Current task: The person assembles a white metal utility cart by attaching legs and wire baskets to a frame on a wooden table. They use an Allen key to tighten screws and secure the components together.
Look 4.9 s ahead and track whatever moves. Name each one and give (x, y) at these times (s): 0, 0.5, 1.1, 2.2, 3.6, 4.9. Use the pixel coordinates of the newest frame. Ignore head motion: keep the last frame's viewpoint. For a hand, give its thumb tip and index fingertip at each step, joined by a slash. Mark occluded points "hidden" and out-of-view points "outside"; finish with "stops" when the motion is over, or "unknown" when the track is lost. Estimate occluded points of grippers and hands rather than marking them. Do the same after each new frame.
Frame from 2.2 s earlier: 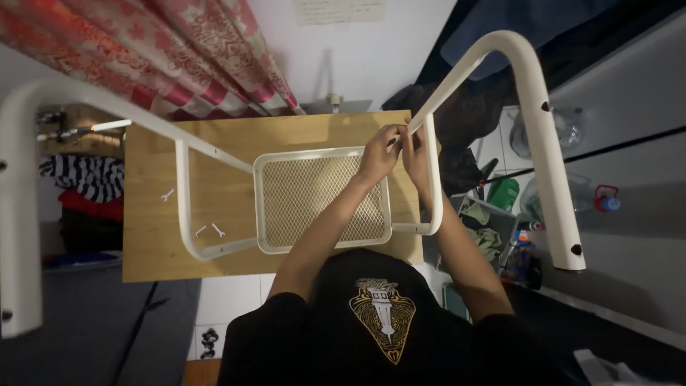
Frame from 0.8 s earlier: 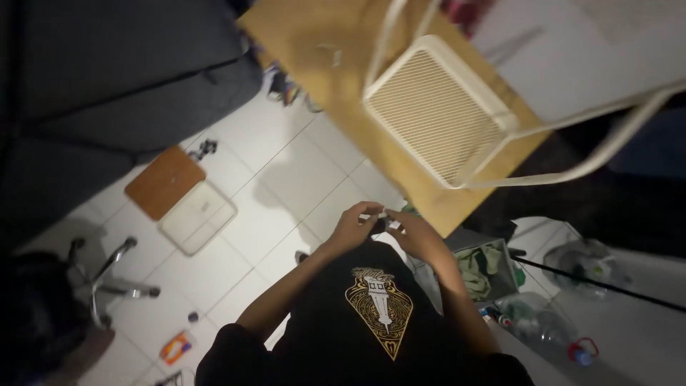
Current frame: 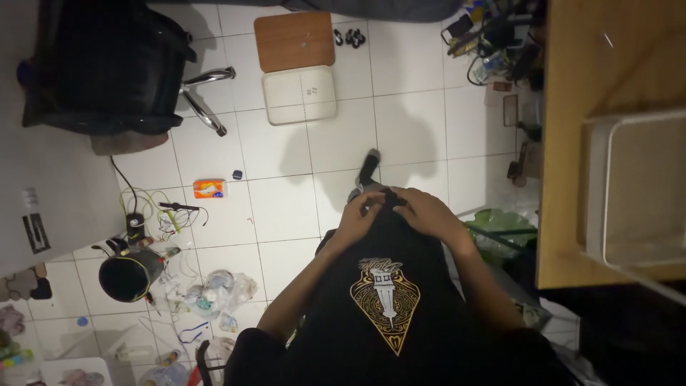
white wire mesh basket: (299, 95) (299, 95) (299, 95) (328, 114) (369, 82) outside
bunch of small screws: (313, 91) (313, 91) (313, 91) (313, 91) (395, 89) outside
left hand: (378, 206)/(381, 196) (346, 164)/(348, 155) (326, 132)/(330, 122) (296, 139)/(285, 131) (304, 65)/(305, 38) outside
right hand: (396, 210)/(393, 187) (374, 166)/(371, 148) (377, 122)/(377, 111) (373, 124)/(378, 108) (425, 136)/(441, 123) outside

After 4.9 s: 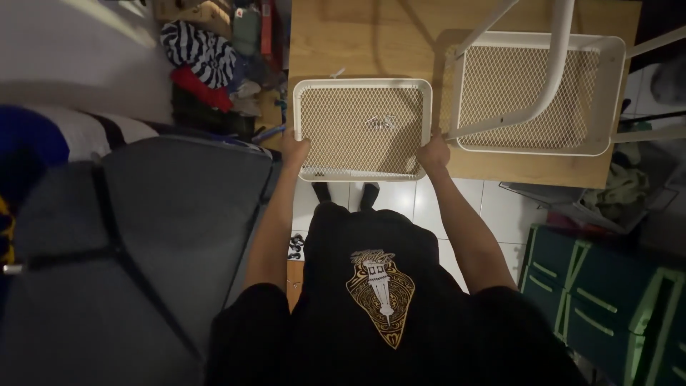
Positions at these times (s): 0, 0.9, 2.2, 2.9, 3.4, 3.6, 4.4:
white wire mesh basket: (362, 130) (370, 107) (370, 107) (370, 107) (370, 107) (370, 107) (382, 125)
bunch of small screws: (379, 123) (391, 105) (391, 109) (389, 45) (393, 47) (409, 58) (409, 58)
left hand: (304, 140)/(302, 127) (364, 107)/(370, 94) (387, 109)/(388, 104) (387, 39)/(386, 34) (384, 38)/(384, 27) (355, 59)/(354, 42) (320, 138)/(317, 130)
right hand: (423, 144)/(433, 125) (403, 119)/(400, 97) (393, 109)/(393, 104) (395, 44)/(394, 40) (407, 35)/(408, 30) (419, 86)/(419, 88) (415, 169)/(415, 169)

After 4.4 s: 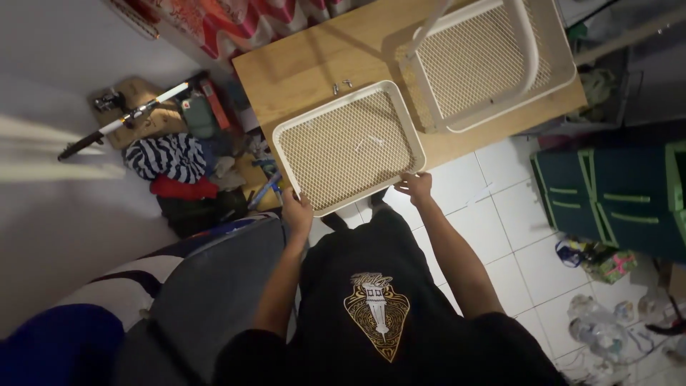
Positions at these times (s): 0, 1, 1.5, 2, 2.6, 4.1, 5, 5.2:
white wire mesh basket: (349, 148) (501, 205) (568, 173) (564, 136) (534, 96) (473, 30) (468, 34) (473, 39)
left hand: (302, 193)/(296, 188) (443, 252)/(438, 240) (505, 231)/(497, 216) (504, 204)/(498, 190) (490, 176)/(480, 164) (443, 105)/(437, 112) (436, 109)/(433, 116) (441, 115)/(437, 120)
right hand: (402, 172)/(401, 172) (571, 254)/(557, 252) (654, 222)/(634, 220) (660, 176)/(640, 178) (640, 117)/(624, 124) (553, 57)/(543, 64) (551, 57)/(540, 73) (544, 77)/(532, 88)

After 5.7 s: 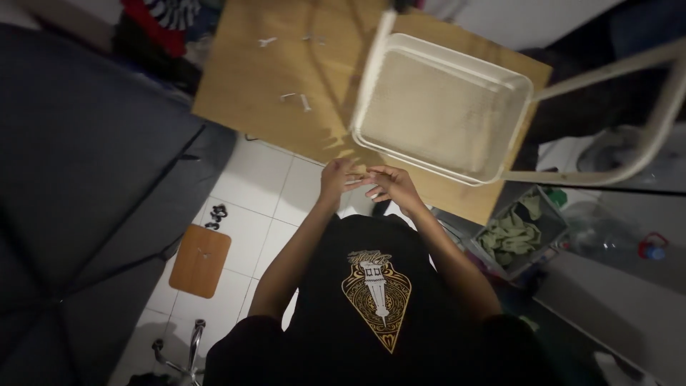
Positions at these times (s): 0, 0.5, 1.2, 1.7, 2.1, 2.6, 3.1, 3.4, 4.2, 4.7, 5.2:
single silver screw: hidden hidden (331, 19) (339, 28) (331, 27) (339, 31) (345, 65) (349, 75) (342, 67) (338, 63) (335, 56)
left hand: (349, 160)/(351, 163) (311, 140)/(314, 138) (311, 70)/(311, 68) (299, 57)/(302, 57) (301, 44)/(304, 43) (329, 47)/(332, 25) (343, 68)/(345, 57) (346, 77)/(348, 67) (340, 69)/(343, 60) (338, 68)/(340, 61) (333, 58)/(335, 52)
right hand: (374, 174)/(369, 169) (333, 132)/(329, 132) (333, 37)/(335, 37) (336, 32)/(336, 28) (332, 33)/(334, 33) (345, 51)/(344, 44) (350, 85)/(356, 75) (355, 95)/(360, 88) (349, 84)/(356, 73) (343, 77)/(346, 71) (348, 68)/(347, 62)

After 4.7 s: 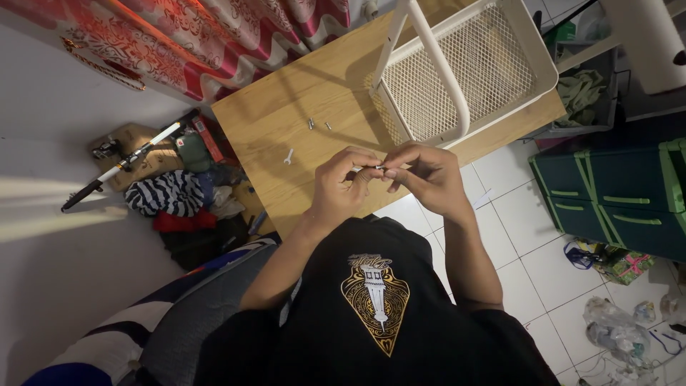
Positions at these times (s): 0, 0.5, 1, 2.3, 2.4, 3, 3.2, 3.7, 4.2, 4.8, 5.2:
white wire mesh basket: (468, 73) (468, 73) (468, 73) (468, 73) (468, 73) (468, 73) (468, 73) (468, 73) (468, 73) (477, 63) (484, 67)
single silver screw: (379, 167) (371, 164) (370, 165) (319, 152) (319, 148) (294, 155) (308, 147) (317, 141) (314, 141) (380, 147) (408, 148)
small metal nut: hidden hidden (375, 161) (317, 76) (317, 76) (267, 32) (285, 41) (300, 77) (308, 94) hidden hidden
left hand: (377, 167)/(376, 162) (369, 165)/(367, 161) (364, 165)/(366, 161) (316, 156)/(317, 156) (316, 152)/(317, 154) (294, 160)/(294, 160) (308, 146)/(308, 148) (318, 140)/(318, 141) (316, 143)/(316, 143) (376, 151)/(376, 148) (405, 154)/(405, 148)
right hand: (391, 171)/(388, 164) (385, 159)/(378, 155) (383, 163)/(377, 155) (397, 170)/(397, 160) (379, 154)/(377, 141) (325, 103)/(320, 93) (337, 99)/(335, 94) (337, 129)/(337, 127) (335, 140)/(330, 134) (468, 138)/(462, 145) (482, 126)/(472, 138)

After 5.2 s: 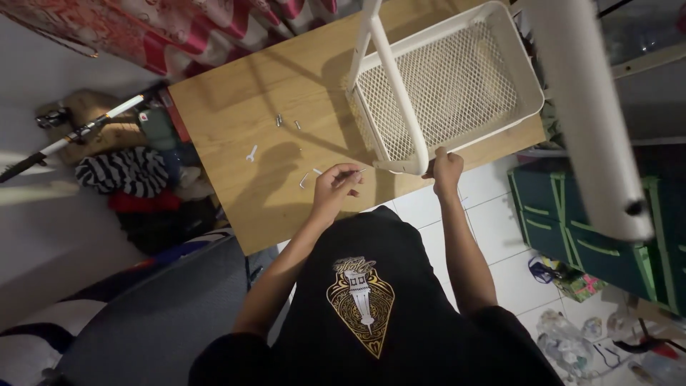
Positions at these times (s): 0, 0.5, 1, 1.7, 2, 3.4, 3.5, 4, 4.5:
white wire mesh basket: (448, 88) (446, 82) (460, 77) (458, 85) (461, 85) (452, 98) stops
single silver screw: (360, 170) (380, 165) (381, 161) (369, 176) (364, 176) (372, 182) (373, 182) hidden hidden
left hand: (357, 176)/(359, 169) (376, 171)/(377, 163) (378, 166)/(379, 160) (359, 179)/(364, 174) (358, 181)/(361, 176) (361, 180)/(365, 177) (361, 180)/(365, 178) (362, 178)/(379, 162) (362, 178)/(379, 177)
right hand: (440, 148)/(430, 159) (457, 139)/(446, 148) (473, 140)/(461, 150) (456, 143)/(444, 155) (453, 144)/(439, 157) (445, 154)/(431, 163) (444, 155)/(432, 163) (447, 157)/(435, 166) (448, 155)/(437, 165)

